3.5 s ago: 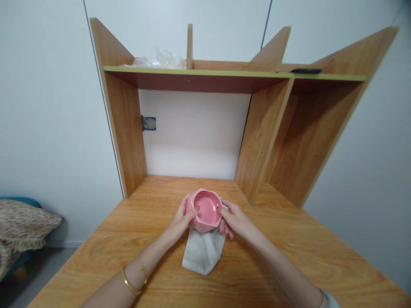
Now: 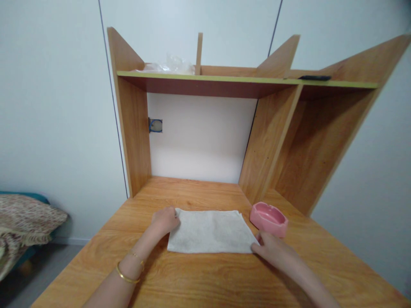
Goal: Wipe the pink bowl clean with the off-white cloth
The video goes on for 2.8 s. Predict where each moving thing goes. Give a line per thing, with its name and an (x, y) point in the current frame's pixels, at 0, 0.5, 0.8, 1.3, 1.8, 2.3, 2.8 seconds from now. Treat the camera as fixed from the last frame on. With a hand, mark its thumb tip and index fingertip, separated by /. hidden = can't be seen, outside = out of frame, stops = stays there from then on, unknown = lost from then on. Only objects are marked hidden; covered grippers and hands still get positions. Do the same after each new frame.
off-white cloth: (211, 232) (216, 231) (217, 231) (228, 231) (236, 231) stops
left hand: (173, 219)/(174, 220) (175, 219)/(172, 221) (179, 200)/(172, 203) (186, 207)/(184, 214) (188, 210)/(186, 218) (192, 216)/(192, 219) (211, 235)/(218, 227)
right hand: (256, 243)/(258, 246) (171, 253)/(171, 247) (179, 238)/(176, 236) (252, 227)/(253, 230) (265, 232)/(266, 235) (264, 240)/(264, 244) (262, 236)/(267, 245)

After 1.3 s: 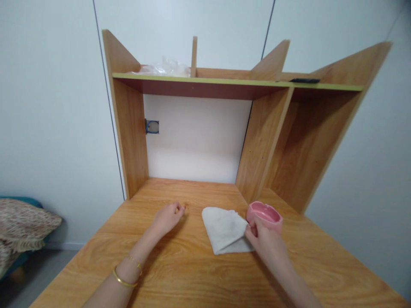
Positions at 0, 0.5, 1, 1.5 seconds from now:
off-white cloth: (225, 229) (232, 229) stops
left hand: (184, 207)/(181, 214) (186, 210)/(183, 219) (189, 216)/(189, 219) (208, 234)/(215, 226)
right hand: (248, 226)/(249, 229) (261, 229)/(262, 233) (260, 238)/(260, 242) (258, 234)/(263, 242)

